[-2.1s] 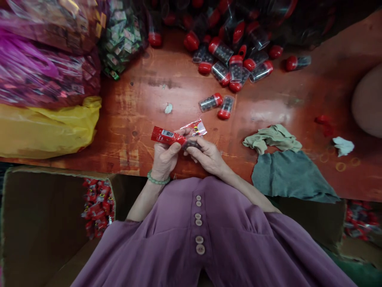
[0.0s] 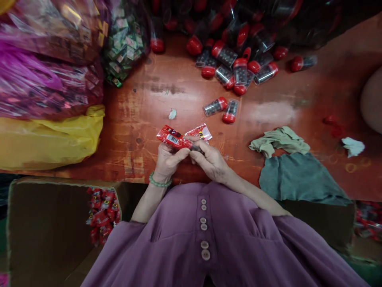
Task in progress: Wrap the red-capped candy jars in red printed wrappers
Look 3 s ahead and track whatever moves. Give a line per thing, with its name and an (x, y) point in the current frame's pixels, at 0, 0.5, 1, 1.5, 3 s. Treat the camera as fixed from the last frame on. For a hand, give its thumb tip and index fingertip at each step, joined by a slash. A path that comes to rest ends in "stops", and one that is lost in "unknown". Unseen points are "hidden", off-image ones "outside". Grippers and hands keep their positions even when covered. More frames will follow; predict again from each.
red printed wrapper with barcode: (173, 139) (170, 137) (168, 135) (169, 133) (191, 148)
red-capped candy jar: (191, 146) (189, 148) (185, 147) (185, 144) (201, 154)
left hand: (189, 149)/(191, 145) (188, 148)/(190, 143) (175, 141)/(183, 138) (179, 143)/(187, 139) (198, 156)/(201, 159)
right hand: (189, 152)/(187, 154) (186, 157)/(183, 152) (183, 154)/(182, 153) (183, 149)/(183, 151) (197, 163)/(208, 153)

